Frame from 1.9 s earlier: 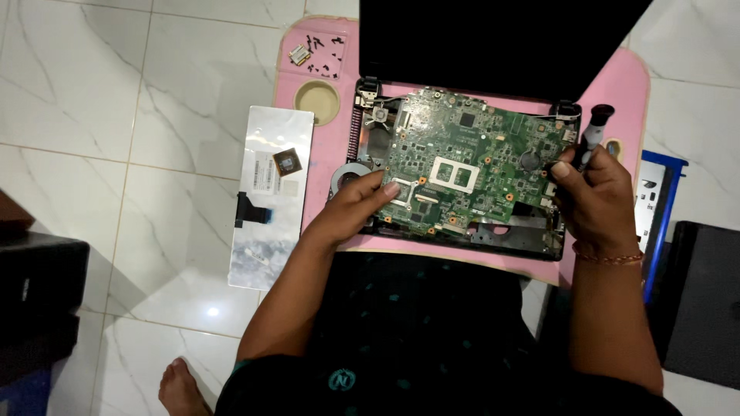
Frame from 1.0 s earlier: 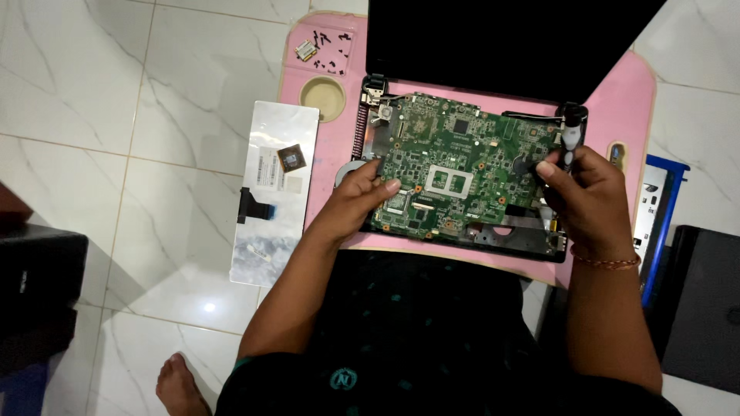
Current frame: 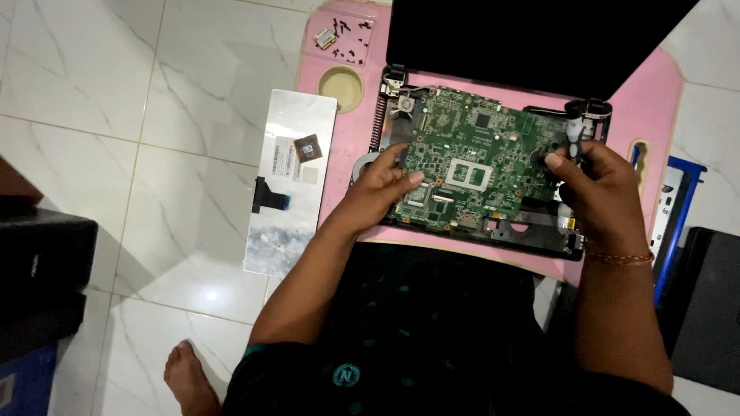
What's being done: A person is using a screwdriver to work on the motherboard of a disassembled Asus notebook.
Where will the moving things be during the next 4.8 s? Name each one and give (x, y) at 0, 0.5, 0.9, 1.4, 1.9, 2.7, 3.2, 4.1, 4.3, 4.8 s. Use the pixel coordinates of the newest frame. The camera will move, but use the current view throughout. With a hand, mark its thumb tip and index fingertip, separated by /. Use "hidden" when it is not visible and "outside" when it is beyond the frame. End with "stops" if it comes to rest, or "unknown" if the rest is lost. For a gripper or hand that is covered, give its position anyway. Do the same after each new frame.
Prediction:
green laptop motherboard: (481, 161) (476, 151) (473, 145) (473, 146) (474, 147) (475, 147) (477, 150) (480, 149) (480, 151) (477, 161)
black and white screwdriver: (575, 134) (595, 127) (609, 125) (596, 124) (551, 121) (596, 96) (605, 105) (605, 112) (607, 113) (574, 93)
left hand: (419, 176)/(411, 142) (408, 170)/(405, 137) (405, 167)/(395, 129) (404, 166)/(392, 128) (403, 166)/(391, 128) (404, 168)/(393, 129) (404, 169)/(394, 131) (406, 169)/(401, 132) (407, 169)/(402, 134) (407, 172)/(407, 138)
right hand: (552, 157)/(559, 159) (568, 151)/(571, 136) (574, 148)/(580, 151) (566, 143)/(575, 135) (539, 140)/(545, 128) (554, 121)/(576, 117) (539, 130)/(581, 122) (542, 134)/(581, 124) (540, 137)/(585, 134) (541, 94)/(554, 99)

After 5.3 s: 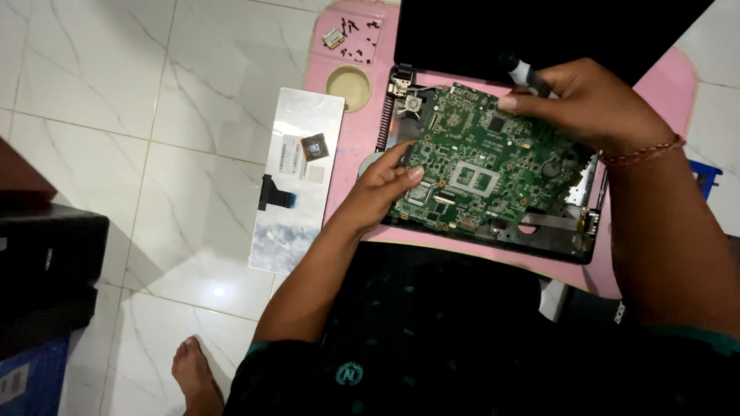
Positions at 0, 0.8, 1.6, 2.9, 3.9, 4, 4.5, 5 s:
green laptop motherboard: (490, 163) (488, 167) (515, 140) (495, 181) (473, 179) (476, 179) stops
black and white screwdriver: (530, 79) (495, 73) (625, 106) (566, 292) (647, 103) (657, 116) (652, 149) (680, 139)
left hand: (419, 174)/(419, 139) (420, 177)/(421, 142) (383, 153)/(408, 131) (382, 166)/(405, 126) (413, 182)/(407, 151) (417, 183)/(419, 156) (418, 186)/(413, 176) (417, 186)/(424, 161)
right hand: (505, 108)/(503, 109) (472, 102)/(498, 114) (571, 124)/(594, 121) (541, 246)/(540, 225) (604, 118)/(606, 101) (600, 125)/(621, 94) (591, 133)/outside (642, 127)/(733, 129)

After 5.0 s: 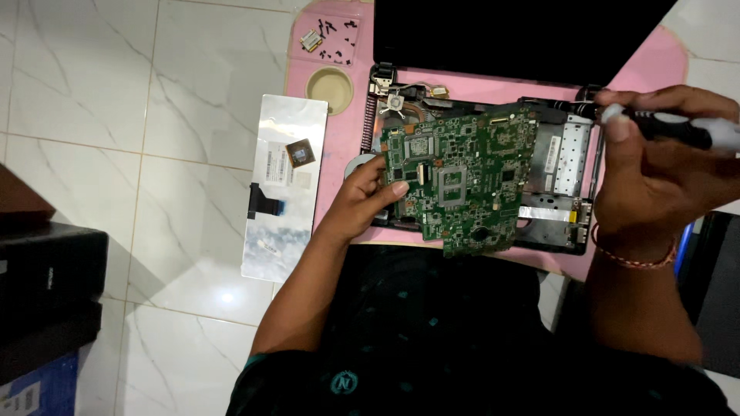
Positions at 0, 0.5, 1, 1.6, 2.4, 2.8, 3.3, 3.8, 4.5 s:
black and white screwdriver: (659, 125) (602, 134) (573, 138) (553, 136) (554, 135) (567, 129) (566, 130) (560, 129) (556, 138)
right hand: (621, 113)/(710, 112) (565, 126)/(707, 138) (540, 133)/(654, 151) (525, 140)/(607, 144) (549, 148)/(600, 141) (576, 140)/(610, 121) (578, 141)/(629, 121) (574, 150)/(620, 133) (577, 157)/(617, 130)

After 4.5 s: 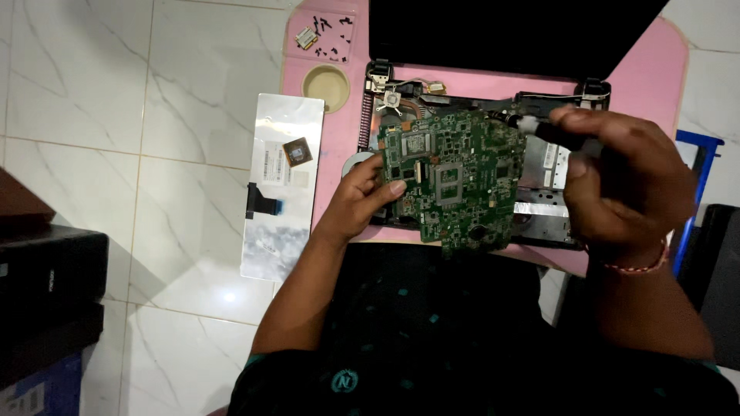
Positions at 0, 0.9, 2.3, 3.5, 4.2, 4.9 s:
black and white screwdriver: (553, 133) (562, 124) (571, 109) (612, 112) (609, 127) (603, 136)
right hand: (574, 152)/(614, 124) (580, 134)/(602, 104) (581, 126)/(636, 98) (622, 113)/(729, 93) (630, 122)/(682, 101) (612, 139)/(672, 116)

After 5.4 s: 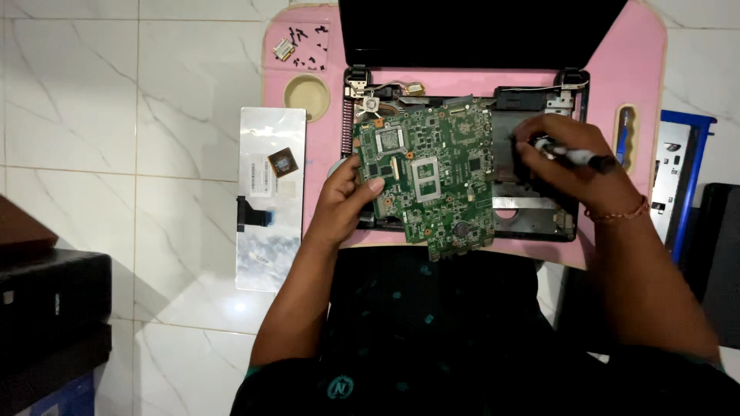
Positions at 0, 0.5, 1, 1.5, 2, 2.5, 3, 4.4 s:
green laptop motherboard: (436, 177) (437, 177) (436, 176) (435, 177) (440, 180) (443, 186) (443, 192) (444, 185)
black and white screwdriver: (569, 155) (532, 182) (561, 179) (611, 143) (548, 110) (560, 111) (575, 126) (601, 119)
left hand: (379, 183)/(378, 155) (379, 184)/(364, 152) (378, 181)/(375, 153) (377, 183)/(378, 153) (380, 191)/(381, 163) (382, 197)/(385, 169) (384, 205)/(388, 187) (384, 191)/(376, 161)
right hand: (522, 147)/(520, 137) (544, 176)/(503, 166) (525, 164)/(502, 151) (546, 133)/(537, 123) (486, 103)/(493, 121) (486, 112)/(514, 134) (497, 120)/(506, 135) (571, 110)/(568, 106)

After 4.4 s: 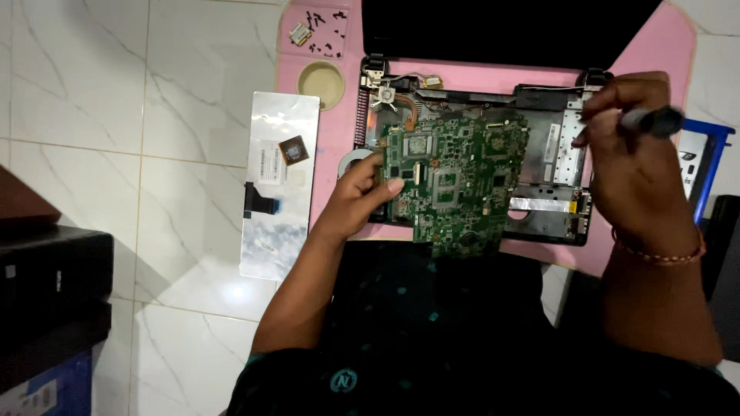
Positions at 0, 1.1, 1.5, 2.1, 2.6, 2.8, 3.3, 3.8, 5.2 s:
black and white screwdriver: (630, 120) (536, 120) (516, 116) (517, 104) (524, 104) (534, 106) (529, 101) (541, 104) (547, 103)
right hand: (600, 110)/(596, 105) (506, 124)/(570, 96) (501, 126)/(542, 100) (534, 110)/(551, 94) (544, 105)/(562, 81) (551, 104)/(571, 73) (551, 100)/(569, 67) (552, 98)/(577, 66) (561, 102)/(604, 64)

